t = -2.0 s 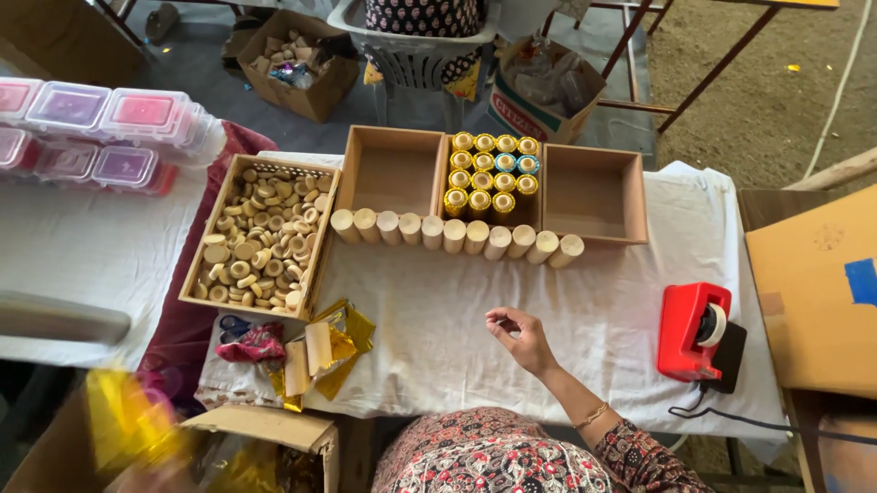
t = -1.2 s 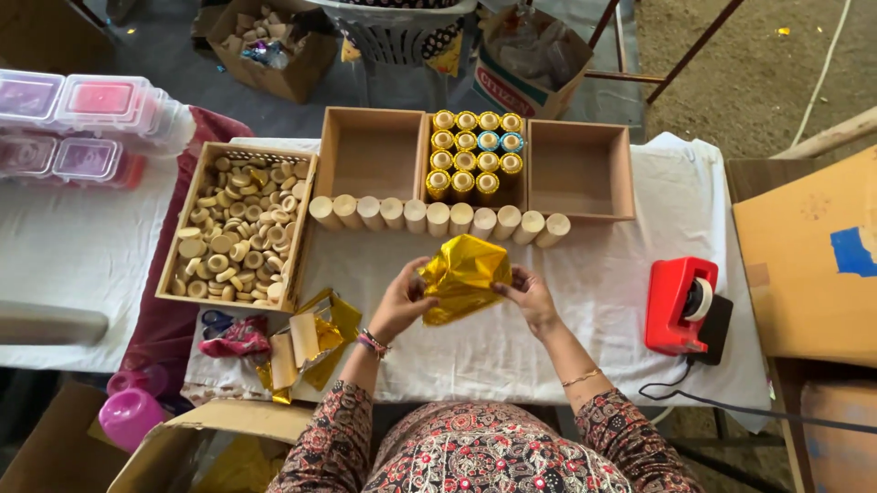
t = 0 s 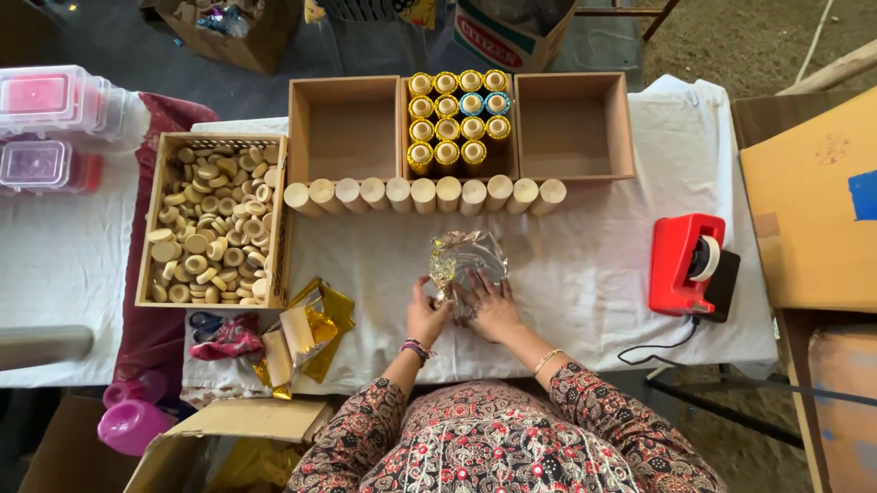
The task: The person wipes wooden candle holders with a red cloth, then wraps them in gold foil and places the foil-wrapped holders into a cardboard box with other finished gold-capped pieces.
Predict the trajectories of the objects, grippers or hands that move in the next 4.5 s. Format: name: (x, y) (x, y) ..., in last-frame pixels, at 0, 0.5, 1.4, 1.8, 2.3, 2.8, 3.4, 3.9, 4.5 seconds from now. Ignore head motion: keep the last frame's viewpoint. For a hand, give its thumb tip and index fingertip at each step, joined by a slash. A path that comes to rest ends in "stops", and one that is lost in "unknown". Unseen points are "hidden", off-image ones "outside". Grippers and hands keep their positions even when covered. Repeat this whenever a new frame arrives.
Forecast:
gold foil sheet: (467, 270) (459, 285) (456, 270) (462, 276) (464, 280) (459, 278) (450, 259) (466, 279) (478, 287)
left hand: (447, 300)/(425, 279) (416, 284)/(424, 282) (436, 308)/(444, 279) (462, 308)/(438, 255) (457, 328)/(442, 253) (448, 322)/(446, 251) (446, 308)/(450, 269) (447, 323)/(454, 253) (486, 313)/(480, 270)
right hand: (460, 323)/(452, 282) (462, 301)/(450, 292) (468, 287)/(457, 275) (478, 319)/(474, 292) (469, 280)/(478, 237) (473, 303)/(463, 278) (441, 297)/(430, 287) (479, 303)/(469, 274) (514, 259)/(518, 241)

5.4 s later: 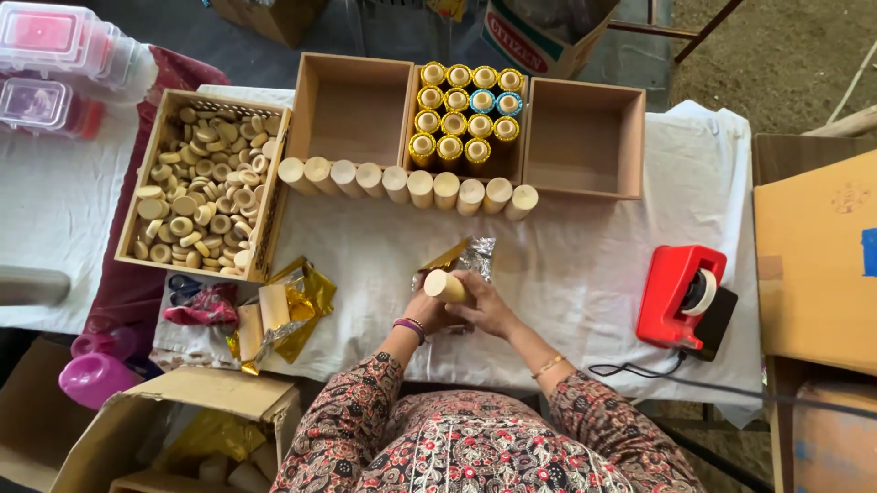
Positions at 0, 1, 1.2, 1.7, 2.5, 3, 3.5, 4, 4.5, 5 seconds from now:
gold foil sheet: (463, 266) (438, 285) (441, 283) (443, 274) (448, 291) (447, 288) (451, 280) (449, 274) (451, 262) (444, 263)
wooden cylinder candle holder: (445, 286) (429, 309) (430, 308) (428, 304) (441, 304) (442, 292) (441, 284) (434, 284) (437, 280) (439, 274)
left hand: (464, 321)/(463, 286) (418, 276)/(404, 253) (420, 265)/(412, 240) (412, 265)/(407, 253) (414, 314)/(429, 297) (423, 305)/(425, 293) (423, 288)/(428, 276) (425, 287)/(428, 275) (423, 294)/(418, 270) (425, 288)/(426, 266)
right hand: (448, 307)/(452, 275) (442, 324)/(436, 292) (440, 323)/(435, 293) (441, 319)/(437, 291) (473, 308)/(464, 304) (486, 295)/(485, 290) (449, 329)/(443, 320) (439, 308)/(435, 285) (439, 293)/(433, 269) (457, 287)/(459, 246)

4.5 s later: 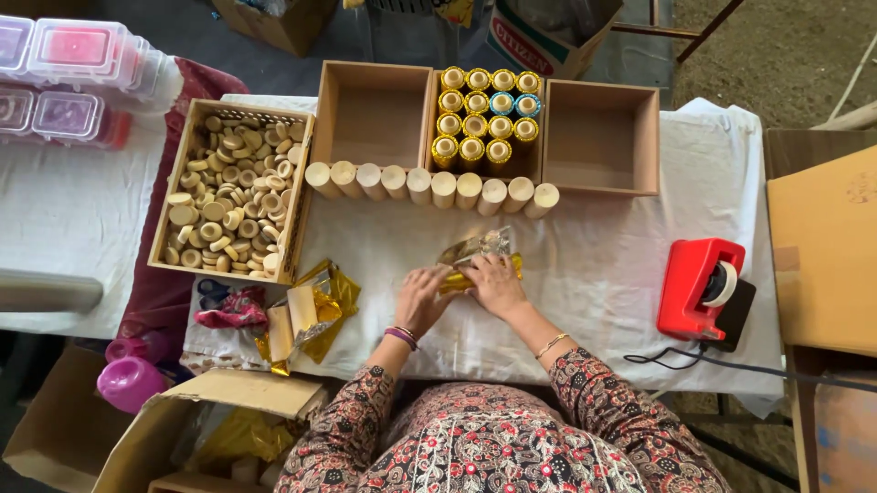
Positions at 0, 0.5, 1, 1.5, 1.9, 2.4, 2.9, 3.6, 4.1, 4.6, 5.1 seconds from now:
gold foil sheet: (478, 260) (472, 261) (478, 264) (466, 262) (471, 255) (468, 254) (464, 241) (459, 245) (473, 252) (486, 260) (474, 285)
wooden cylinder candle holder: (466, 278) (468, 272) (469, 275) (461, 273) (463, 267) (461, 259) (464, 243) (459, 245) (471, 256) (485, 266) (476, 289)
left hand: (452, 292)/(447, 268) (454, 286)/(455, 265) (453, 288)/(454, 269) (452, 282)/(452, 267) (444, 264)/(440, 245) (451, 281)/(448, 252) (441, 253)/(441, 242) (450, 265)/(441, 245) (464, 278)/(466, 280) (463, 276)/(457, 252) (462, 277)/(467, 267)
right hand: (467, 291)/(461, 268) (485, 284)/(487, 243) (487, 244)/(497, 210) (470, 268)/(466, 252) (466, 269)/(457, 254) (469, 261)/(451, 238) (464, 253)/(455, 238) (458, 255)/(450, 220) (489, 271)/(495, 248) (480, 287)/(505, 240) (467, 311)/(487, 263)

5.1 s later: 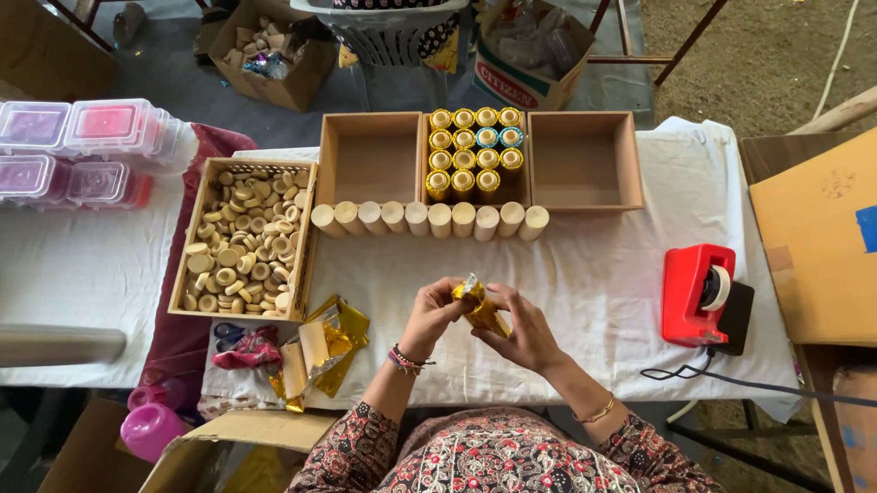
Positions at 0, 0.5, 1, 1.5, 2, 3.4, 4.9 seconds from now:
gold foil sheet: (480, 307) (489, 313) (489, 317) (472, 317) (474, 311) (486, 307) (533, 228)
wooden cylinder candle holder: (482, 311) (491, 316) (490, 319) (475, 319) (476, 313) (487, 309) (533, 228)
round wooden cap: hidden hidden hidden hidden hidden (479, 299) (533, 221)
left hand: (468, 301)/(472, 290) (469, 306)/(471, 286) (476, 309)/(475, 287) (399, 280)/(390, 247) (280, 248)/(282, 239) (469, 304)/(464, 270) (462, 283)/(455, 260)
right hand: (475, 332)/(490, 284) (482, 335)/(485, 303) (481, 335)/(480, 309) (472, 338)/(471, 311) (471, 334)/(475, 307) (479, 329)/(490, 301) (516, 242)/(543, 221)

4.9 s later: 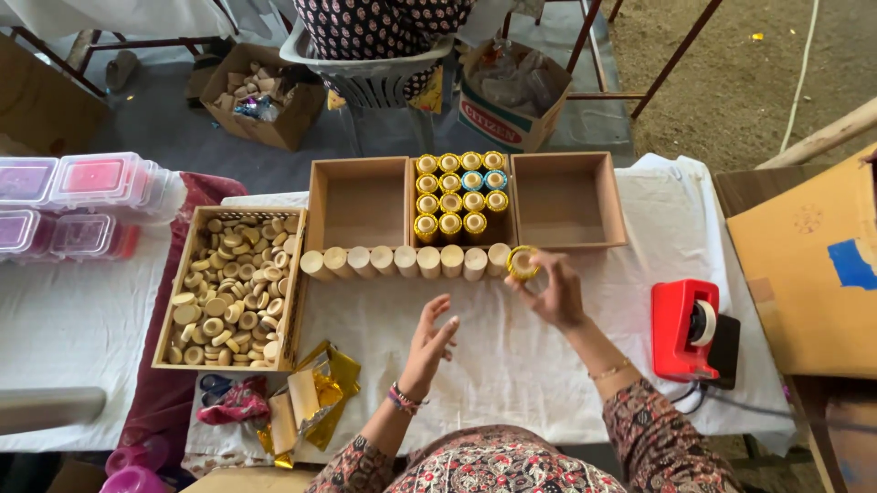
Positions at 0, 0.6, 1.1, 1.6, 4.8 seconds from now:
gold foil sheet: (523, 267) (507, 215) (511, 212) (500, 220) (498, 228)
wooden cylinder candle holder: (523, 267) (507, 215) (511, 212) (500, 220) (498, 228)
round wooden cap: (523, 260) (517, 207) (518, 205) (500, 214) (498, 223)
left hand: (456, 323)/(448, 299) (430, 347)/(423, 329) (430, 345)/(423, 327) (426, 347)/(414, 328) outside
right hand: (508, 281)/(532, 260) (498, 228)/(519, 212) (500, 226)/(518, 212) (497, 238)/(506, 216) (518, 269)/(525, 239)

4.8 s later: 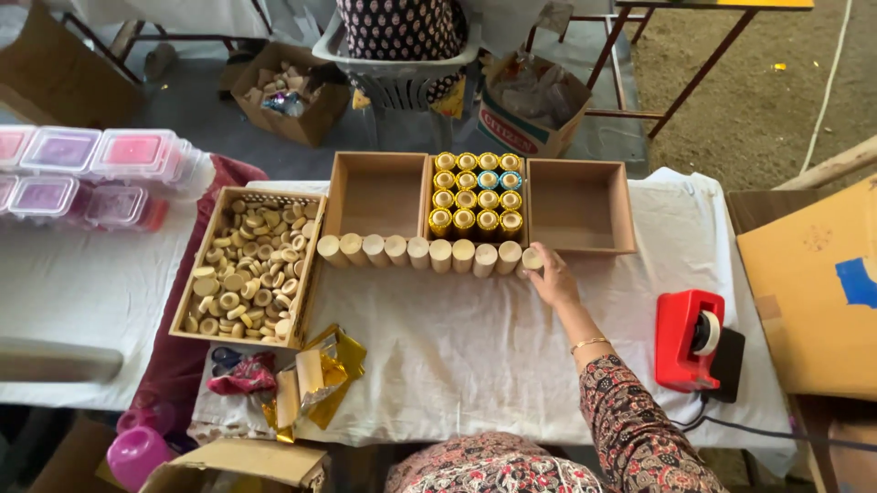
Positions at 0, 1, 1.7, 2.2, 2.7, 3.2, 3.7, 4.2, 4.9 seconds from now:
wooden cylinder candle holder: (530, 262) hidden (479, 347) (479, 347) (479, 347) (479, 347) (479, 347) hidden hidden
gold foil sheet: hidden (462, 331) (477, 310) (474, 308) (472, 304) (492, 315) (454, 307) (470, 306) (472, 323)
left hand: (56, 488)/(70, 462) (422, 312)/(425, 297) (461, 324)/(443, 291) (450, 332)/(456, 314) (458, 326)/(451, 304) (462, 324)/(438, 290) (424, 303)/(428, 294) (453, 317)/(437, 291) (424, 298)/(428, 296)
right hand: (523, 265)/(533, 236) (496, 348)/(497, 320) (483, 316)/(484, 300) (470, 337)/(471, 314) (468, 335)/(479, 307) (484, 340)/(478, 324) (497, 339)/(487, 326) (491, 338)/(516, 285) (494, 328)/(497, 316)

